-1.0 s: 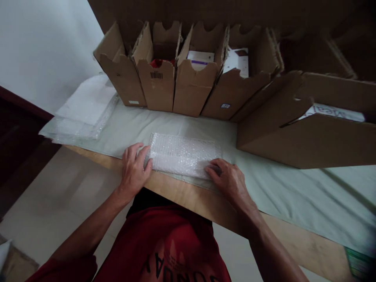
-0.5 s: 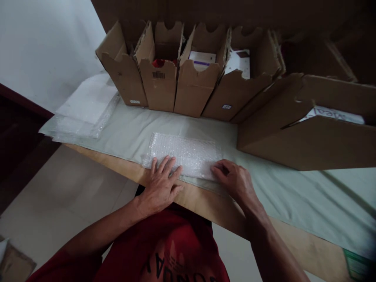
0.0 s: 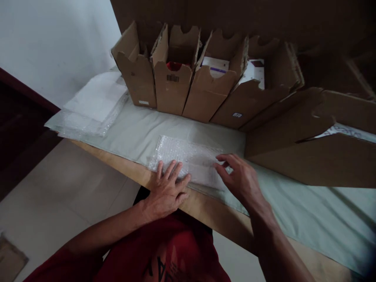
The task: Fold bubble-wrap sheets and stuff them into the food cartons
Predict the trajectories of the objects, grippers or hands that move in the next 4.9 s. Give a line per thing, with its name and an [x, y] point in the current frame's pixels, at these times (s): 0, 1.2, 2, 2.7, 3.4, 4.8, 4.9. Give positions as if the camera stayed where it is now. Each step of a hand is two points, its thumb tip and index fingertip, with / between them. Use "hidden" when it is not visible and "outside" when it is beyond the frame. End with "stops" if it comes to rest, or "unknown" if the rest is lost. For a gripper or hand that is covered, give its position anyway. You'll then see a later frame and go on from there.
clear bubble-wrap sheet: [189, 163] [190, 162] [184, 171] [185, 170] [194, 169] [189, 162] [189, 162]
left hand: [187, 193]/[190, 176] [188, 194]/[191, 177] [171, 181]/[178, 178] [169, 166]/[172, 163] [166, 167]/[161, 165] [162, 187]/[181, 178] [162, 182]/[180, 178]
right hand: [217, 162]/[215, 159] [202, 153]/[198, 156] [202, 172]/[199, 176] [198, 184]/[197, 179] [223, 165]/[219, 164] [190, 170]/[184, 163] [190, 170]/[184, 163]

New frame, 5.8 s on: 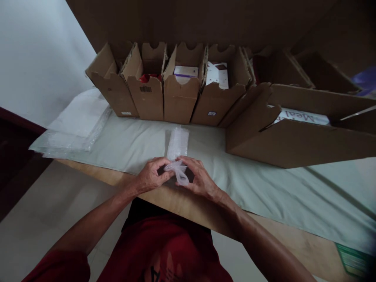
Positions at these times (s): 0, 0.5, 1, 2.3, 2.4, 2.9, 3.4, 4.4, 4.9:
left hand: [173, 172]/[172, 169] [171, 158]/[178, 154] [170, 162]/[181, 160] [173, 139]/[179, 150] [176, 145]/[180, 151] [179, 154]/[179, 149] [176, 152]/[178, 146] [172, 152]/[178, 154] [174, 160]/[176, 153]
right hand: [177, 180]/[175, 161] [178, 178]/[172, 170] [177, 181]/[170, 173] [178, 160]/[179, 165] [178, 157]/[180, 164] [181, 157]/[181, 162] [182, 156]/[183, 160] [179, 181]/[177, 180] [179, 167]/[184, 173]

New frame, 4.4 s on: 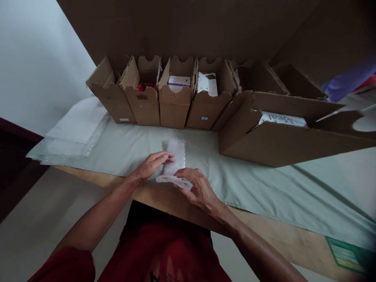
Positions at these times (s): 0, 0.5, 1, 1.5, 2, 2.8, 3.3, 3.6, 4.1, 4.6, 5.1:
clear bubble-wrap sheet: [175, 164] [175, 163] [175, 159] [179, 165] [178, 165] [250, 188] [351, 124] [328, 127] [318, 131] [331, 130] [331, 130]
left hand: [169, 154]/[175, 157] [170, 162]/[172, 156] [169, 162]/[173, 155] [171, 169]/[172, 162] [169, 161]/[166, 152] [217, 184]/[221, 159] [271, 136]/[285, 126] [273, 136]/[280, 133] [273, 136]/[279, 132] [272, 136]/[295, 117] [267, 139]/[253, 116]
right hand: [175, 182]/[174, 181] [176, 169]/[181, 175] [176, 182]/[171, 168] [180, 163]/[177, 164] [177, 164]/[179, 157] [267, 187]/[257, 185] [362, 121]/[368, 120] [316, 125]/[328, 114] [310, 131]/[316, 125] [360, 113]/[370, 121] [334, 149]/[322, 138]

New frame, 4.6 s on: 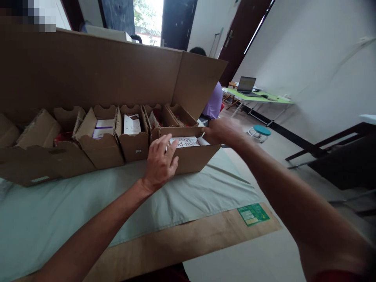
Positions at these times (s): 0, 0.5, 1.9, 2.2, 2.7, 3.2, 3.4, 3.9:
cardboard carton with Super Meal pack: [188, 151] [185, 151] [157, 181] [167, 189] [164, 188] [213, 213] [232, 180] [212, 136]
left hand: [173, 156]/[177, 142] [175, 157]/[165, 142] [127, 209]/[114, 181] [132, 193]/[135, 173] [151, 237]/[135, 207] [198, 249]/[186, 209] [220, 212]/[209, 179] [209, 148]/[202, 138]
right hand: [205, 132]/[212, 134] [204, 153]/[203, 146] [178, 201]/[181, 184] [181, 239]/[195, 213] [186, 224]/[185, 192] [218, 248]/[224, 225] [230, 213]/[236, 202] [214, 150]/[217, 141]

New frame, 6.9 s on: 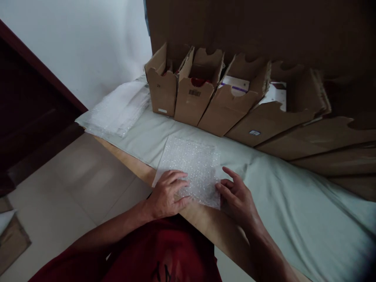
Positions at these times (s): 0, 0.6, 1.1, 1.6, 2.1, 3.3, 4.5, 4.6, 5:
small bubble-wrap sheet: [189, 170] [180, 157] [171, 162] [114, 118] [119, 112] hidden hidden hidden hidden
long bubble-wrap sheet: hidden hidden [109, 104] [100, 102] [86, 98] [230, 186] [260, 200] [260, 202] [256, 192]
left hand: [193, 199]/[192, 188] [172, 186]/[177, 179] [131, 158]/[133, 155] unknown
right hand: [216, 182]/[220, 168] [189, 173]/[188, 154] [185, 172]/[177, 170] [142, 117]/[134, 116] [150, 132]/[147, 127] [260, 196]/[257, 181] [280, 211]/[289, 182] [287, 198]/[284, 188] [292, 196]/[288, 193]

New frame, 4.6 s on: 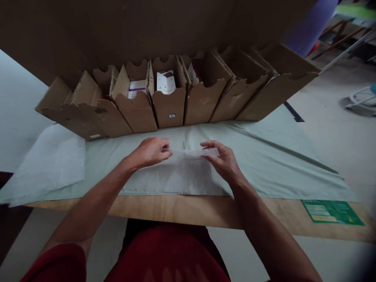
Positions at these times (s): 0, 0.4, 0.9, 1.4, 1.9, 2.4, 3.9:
long bubble-wrap sheet: [177, 168] [180, 161] [174, 163] [173, 162] [171, 165] [167, 164] [166, 163]
left hand: [166, 151]/[165, 154] [170, 160]/[176, 155] [176, 163]/[177, 151] [141, 163]/[136, 150] [148, 171]/[147, 158] [180, 188]/[182, 175] [130, 163]/[129, 165]
right hand: [201, 152]/[201, 145] [211, 147]/[211, 145] [180, 156]/[174, 145] [213, 151]/[216, 140] [201, 170]/[197, 159] [203, 179]/[196, 178] [214, 161]/[216, 163]

